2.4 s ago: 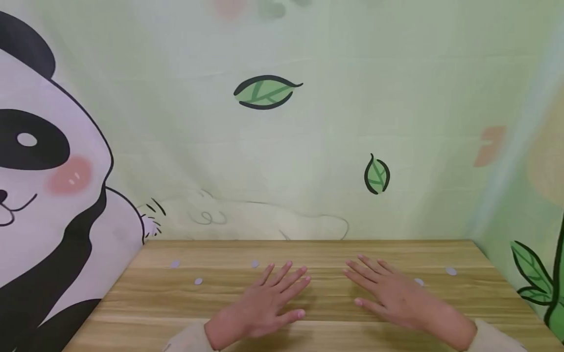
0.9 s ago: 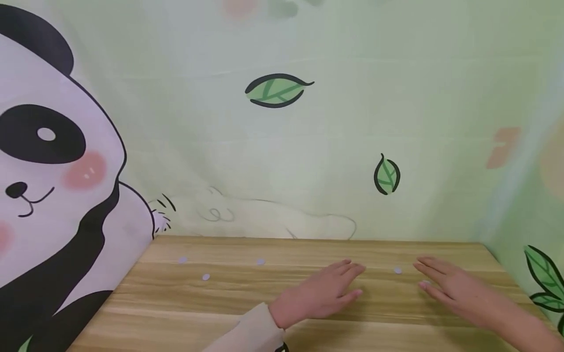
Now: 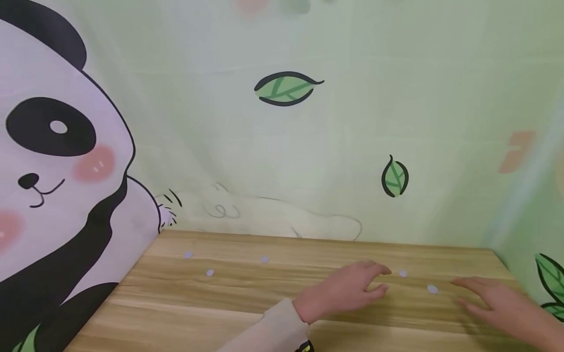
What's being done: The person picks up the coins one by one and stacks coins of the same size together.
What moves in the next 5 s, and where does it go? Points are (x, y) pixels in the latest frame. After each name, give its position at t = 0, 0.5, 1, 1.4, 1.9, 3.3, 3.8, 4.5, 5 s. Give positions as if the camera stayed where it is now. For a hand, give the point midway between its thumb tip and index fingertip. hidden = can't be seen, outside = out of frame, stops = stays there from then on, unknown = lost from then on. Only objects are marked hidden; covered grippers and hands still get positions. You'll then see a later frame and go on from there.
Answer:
left hand: (378, 271) (386, 270) (394, 269) (409, 271) (423, 278) (436, 273) (447, 274) (441, 272) unknown
right hand: (436, 281) (453, 281) (458, 278) (463, 278) (463, 279) (458, 271) (456, 269) (452, 270) (455, 275)

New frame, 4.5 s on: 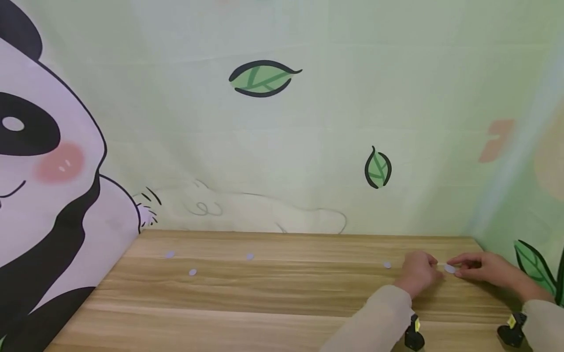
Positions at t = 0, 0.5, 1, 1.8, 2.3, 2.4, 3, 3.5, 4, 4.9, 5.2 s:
large silver coin: (450, 269) (450, 274) (448, 280) (447, 282) (446, 291) (446, 293) (434, 294) (407, 285) (391, 281) (365, 275) (361, 276)
right hand: (436, 261) (438, 265) (434, 271) (434, 273) (435, 280) (432, 281) (422, 283) (397, 277) (383, 271) (358, 267) (355, 266)

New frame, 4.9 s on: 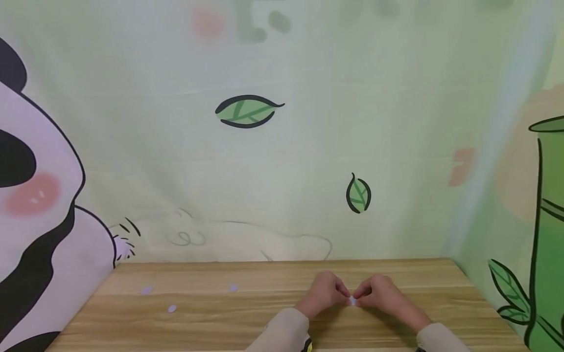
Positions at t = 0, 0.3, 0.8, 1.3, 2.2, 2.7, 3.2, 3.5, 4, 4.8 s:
large silver coin: (352, 300) (348, 301) (343, 301) (339, 301) (325, 298) (316, 295) (310, 296) (307, 297) (304, 300) (303, 300)
left hand: (341, 290) (338, 290) (333, 290) (329, 290) (317, 288) (309, 287) (303, 287) (301, 288) (298, 290) (297, 291)
right hand: (345, 291) (342, 291) (336, 291) (334, 291) (321, 289) (314, 287) (307, 287) (305, 288) stops

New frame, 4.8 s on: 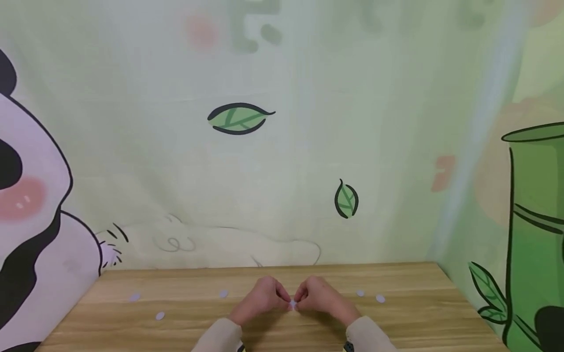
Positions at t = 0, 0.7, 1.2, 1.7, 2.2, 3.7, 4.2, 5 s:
left hand: (287, 295) (285, 295) (286, 294) (285, 293) (285, 294) (255, 278) (245, 277) (210, 278)

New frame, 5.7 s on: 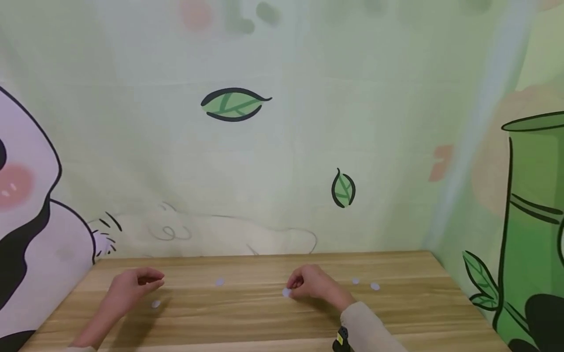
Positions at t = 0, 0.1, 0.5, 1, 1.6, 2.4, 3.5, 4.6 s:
silver coin: (130, 287) (130, 287) (130, 287) (130, 287) (130, 287) (130, 286) (136, 284) (151, 272)
left hand: (171, 272) (164, 271) (143, 272) (137, 275) (138, 275) (140, 277) (144, 275) (159, 263)

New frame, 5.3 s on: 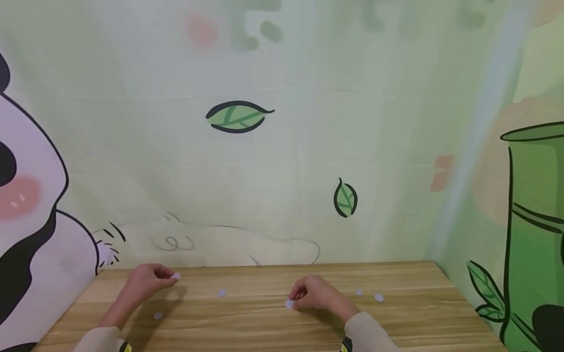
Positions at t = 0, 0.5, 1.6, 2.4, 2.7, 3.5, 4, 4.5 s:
silver coin: (176, 277) (187, 277) (199, 276) (228, 277) (238, 278) (257, 280) (263, 283) (269, 284)
left hand: (181, 270) (191, 270) (203, 269) (230, 270) (237, 271) (256, 273) (261, 276) (267, 277)

